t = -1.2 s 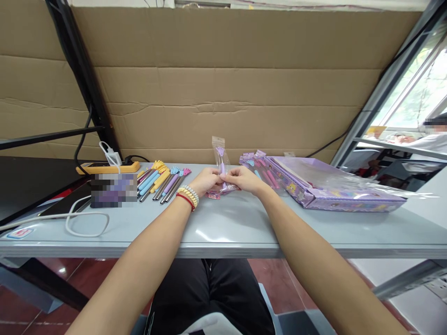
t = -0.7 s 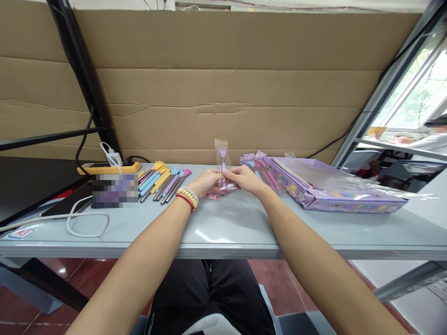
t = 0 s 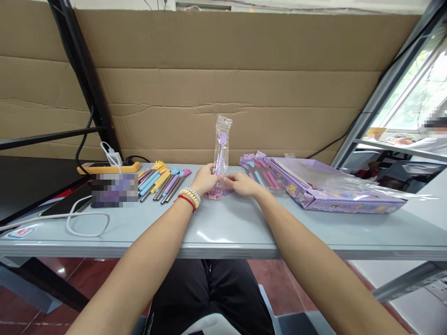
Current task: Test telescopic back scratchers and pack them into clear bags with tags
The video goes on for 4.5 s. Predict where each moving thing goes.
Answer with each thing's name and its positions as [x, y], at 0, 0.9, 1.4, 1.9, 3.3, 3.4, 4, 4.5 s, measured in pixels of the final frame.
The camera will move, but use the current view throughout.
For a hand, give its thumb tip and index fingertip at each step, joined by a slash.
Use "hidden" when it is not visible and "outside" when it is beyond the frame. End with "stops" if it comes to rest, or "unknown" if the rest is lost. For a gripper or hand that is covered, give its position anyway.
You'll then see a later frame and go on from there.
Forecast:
purple back scratcher in clear bag: [221, 151] [226, 153] [224, 155] [225, 159] [219, 168] [218, 168] stops
pink and purple paper tag: hidden hidden [228, 187] [233, 179] [259, 158] [259, 159] [248, 163] [242, 163]
left hand: [223, 177]/[223, 170] [223, 181]/[225, 175] [221, 182]/[224, 177] [214, 183]/[219, 181] [203, 174]/[205, 169] [201, 174]/[203, 169] [195, 173]/[195, 167] [196, 172]/[194, 168]
right hand: [223, 180]/[228, 187] [231, 191]/[226, 188] [227, 190]/[226, 187] [234, 176]/[235, 178] [256, 165]/[261, 167] [257, 165]/[262, 167] [248, 167]/[257, 162] [247, 164]/[247, 162]

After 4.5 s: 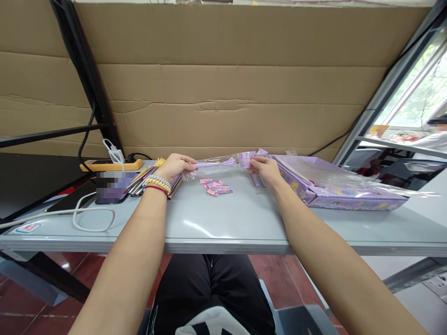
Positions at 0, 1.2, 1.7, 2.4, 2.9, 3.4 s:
purple back scratcher in clear bag: [217, 164] [223, 149] [245, 147] [257, 164] [256, 164] hidden
pink and purple paper tag: [244, 160] [223, 115] [246, 120] [252, 150] [251, 151] hidden
left hand: [199, 169]/[197, 165] [227, 172]/[222, 170] [223, 166]/[220, 169] [223, 182]/[223, 180] stops
right hand: [249, 162]/[249, 160] [222, 175]/[226, 175] [243, 163]/[247, 163] [267, 174]/[272, 168] [257, 174]/[254, 173] [241, 175]/[236, 175]

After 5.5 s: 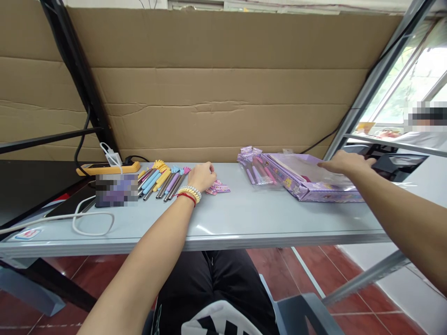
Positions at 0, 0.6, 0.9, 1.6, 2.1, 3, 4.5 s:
purple handle grip: hidden hidden hidden hidden [224, 165] [206, 167] hidden
left hand: [211, 174]/[213, 173] [198, 175]/[196, 173] [184, 172]/[180, 171] [181, 172]/[175, 172] [218, 171]/[220, 172] [205, 173]/[203, 172] [169, 168]/[159, 169]
right hand: [316, 161]/[336, 160] [223, 171]/[222, 170] [215, 177]/[215, 179] [221, 173]/[222, 178] [216, 164]/[221, 175] [215, 172]/[220, 179] [214, 176]/[218, 183]

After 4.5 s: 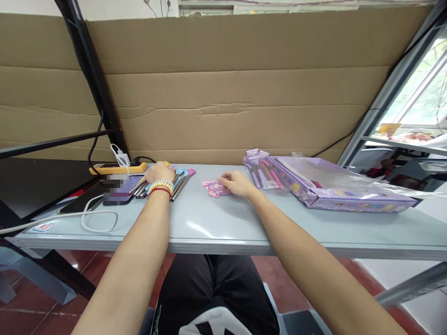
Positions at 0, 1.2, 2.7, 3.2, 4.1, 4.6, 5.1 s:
blue-claw telescopic back scratcher: hidden hidden [175, 184] [175, 184] [183, 181] [193, 167] [192, 178]
left hand: [174, 169]/[165, 170] [181, 178]/[177, 175] [144, 173]/[143, 174] [174, 179]/[173, 182] [184, 186]/[178, 186] [189, 182]/[184, 187] [182, 187]/[181, 184]

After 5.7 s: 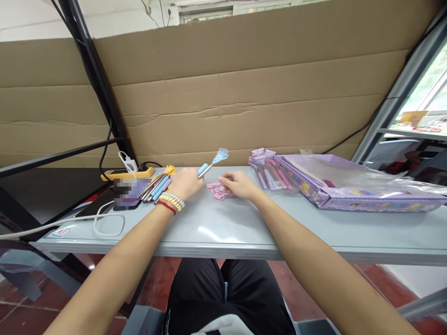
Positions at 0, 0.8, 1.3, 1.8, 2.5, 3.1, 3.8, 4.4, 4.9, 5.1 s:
blue-claw telescopic back scratcher: [208, 168] [253, 163] [245, 166] [245, 165] [248, 164] [245, 165] [231, 166] [249, 176] stops
blue handle grip: [201, 170] [202, 175] [203, 177] [210, 174] [213, 174] [214, 174] [203, 168] [223, 183] [231, 187] [231, 186]
left hand: [202, 176]/[198, 179] [203, 178]/[199, 181] [200, 180]/[199, 180] [208, 179]/[209, 177] [218, 173]/[217, 177] [221, 174]/[216, 179] [209, 170]/[202, 172] [227, 185]/[230, 184] [234, 190]/[236, 194] [233, 188]/[234, 190]
right hand: [218, 178]/[222, 184] [251, 151]/[251, 163] [245, 157]/[240, 165] [247, 159]/[240, 164] [251, 159]/[244, 162] [244, 160]/[237, 164] unknown

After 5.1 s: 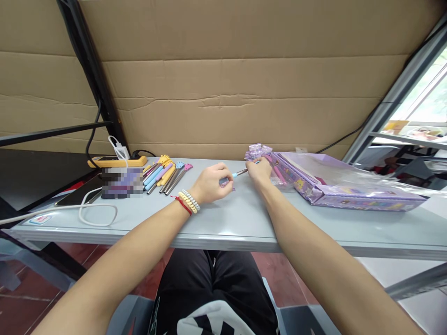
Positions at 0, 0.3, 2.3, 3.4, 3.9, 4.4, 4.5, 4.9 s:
blue-claw telescopic back scratcher: [244, 171] [237, 168] [249, 177] [239, 168] [230, 169] stops
blue handle grip: [228, 179] [220, 171] [243, 183] [227, 172] [215, 173] stops
left hand: [229, 182]/[231, 184] [220, 174]/[221, 175] [237, 191]/[235, 191] [225, 175]/[223, 179] [219, 172]/[215, 176] [221, 174]/[221, 174] stops

